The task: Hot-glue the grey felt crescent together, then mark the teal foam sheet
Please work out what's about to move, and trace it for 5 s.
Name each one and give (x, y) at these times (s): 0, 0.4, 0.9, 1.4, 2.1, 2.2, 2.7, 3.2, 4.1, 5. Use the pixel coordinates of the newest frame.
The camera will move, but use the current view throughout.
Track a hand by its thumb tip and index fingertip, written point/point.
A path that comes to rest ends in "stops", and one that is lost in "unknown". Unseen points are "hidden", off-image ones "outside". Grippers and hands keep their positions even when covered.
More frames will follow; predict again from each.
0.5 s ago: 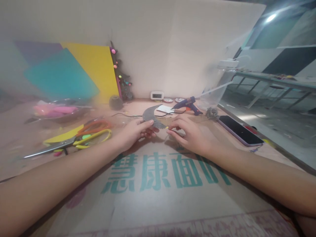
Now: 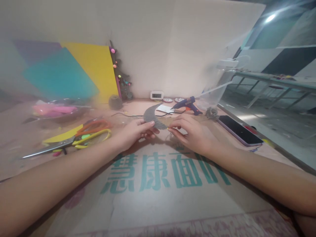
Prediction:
grey felt crescent: (150, 116) (150, 116) (152, 118) (162, 129) (160, 158) (160, 158) (160, 160) (161, 164) stops
left hand: (156, 122)/(157, 128) (156, 123)/(158, 129) (156, 124)/(158, 130) (157, 126)/(156, 138) (161, 135)/(163, 123) (161, 134)/(163, 123) (162, 136)/(164, 129) (164, 137)/(161, 129) (163, 137)/(159, 131) (164, 136)/(161, 129)
right hand: (171, 129)/(170, 130) (171, 130)/(171, 130) (172, 130)/(171, 132) (178, 132)/(177, 138) (169, 126)/(173, 128) (170, 124)/(173, 124) (168, 129)/(171, 132) (168, 132)/(170, 134) (167, 132)/(169, 134) (169, 130)/(172, 133)

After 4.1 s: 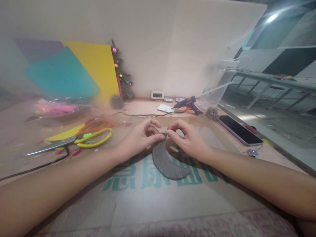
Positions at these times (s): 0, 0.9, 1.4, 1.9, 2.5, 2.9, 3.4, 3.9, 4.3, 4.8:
grey felt crescent: (162, 163) (161, 161) (148, 146) (159, 131) (159, 130) (159, 131) (147, 144) (147, 152) (159, 142) (139, 119)
left hand: (164, 136)/(160, 130) (165, 136)/(162, 128) (155, 123)/(160, 122) (153, 129)/(158, 130) (151, 131)/(159, 135) (152, 131)/(157, 130) (157, 123)/(154, 122) (159, 124)/(157, 127) (169, 145)/(165, 129) (157, 122)/(156, 128)
right hand: (168, 132)/(170, 133) (170, 129)/(173, 132) (166, 131)/(167, 128) (168, 133)/(166, 131) (171, 138)/(168, 136) (169, 138)/(165, 136) (173, 122)/(169, 120) (168, 127)/(172, 133) (170, 121)/(174, 130) (170, 122)/(171, 133)

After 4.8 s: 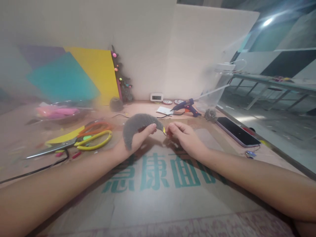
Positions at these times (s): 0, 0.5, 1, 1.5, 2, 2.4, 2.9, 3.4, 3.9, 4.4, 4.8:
left hand: (156, 124)/(155, 130) (156, 128)/(155, 130) (159, 131)/(159, 138) (159, 130)/(159, 139) (156, 125)/(155, 135) stops
right hand: (168, 124)/(169, 135) (165, 130)/(168, 136) (163, 136)/(164, 137) (163, 132)/(165, 140) (168, 127)/(169, 132) (191, 103)/(191, 102) (197, 115)/(203, 116) (191, 114)/(191, 107) (195, 112)/(195, 108) unknown

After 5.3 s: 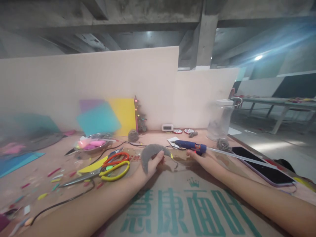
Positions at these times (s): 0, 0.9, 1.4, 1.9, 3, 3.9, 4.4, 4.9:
grey felt crescent: (152, 149) (146, 149) (149, 148) (148, 146) stops
blue hot glue gun: (192, 146) (188, 152) (188, 155) (187, 156) (186, 157) (185, 159) stops
left hand: (165, 151)/(165, 160) (161, 150)/(162, 159) (162, 151)/(162, 161) (161, 150)/(159, 157) (158, 148)/(159, 154) (158, 148)/(157, 153) unknown
right hand: (187, 150)/(187, 150) (186, 155)/(186, 153) (186, 158)/(186, 157) (186, 158)/(185, 157) (186, 158)/(185, 158) (186, 162)/(188, 162) stops

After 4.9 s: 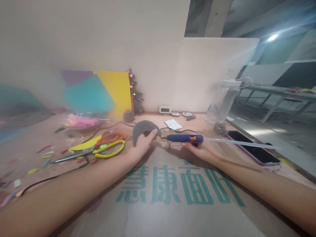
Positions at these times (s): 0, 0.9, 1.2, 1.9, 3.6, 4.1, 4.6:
blue hot glue gun: (187, 139) (188, 136) (188, 138) (188, 138) (198, 119) (197, 118) (195, 118)
right hand: (183, 141)/(184, 142) (184, 139)/(183, 139) (184, 140)/(185, 142) (183, 141)/(185, 144) (195, 123)/(196, 124) (198, 122)/(197, 120) (207, 117)/(210, 116)

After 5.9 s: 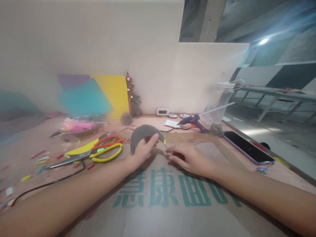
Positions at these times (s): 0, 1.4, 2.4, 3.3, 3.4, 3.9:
grey felt crescent: (143, 130) (149, 136) (144, 133) (148, 135) (148, 135) (153, 132)
left hand: (160, 133)/(155, 143) (163, 142)/(163, 145) (161, 137)/(160, 148) (164, 143)/(161, 153) (165, 143)/(162, 154) (166, 141)/(160, 151)
right hand: (171, 158)/(167, 155) (172, 150)/(170, 152) (173, 147)/(169, 139) (171, 149)/(172, 151) (171, 149)/(169, 150) (170, 149)/(171, 153)

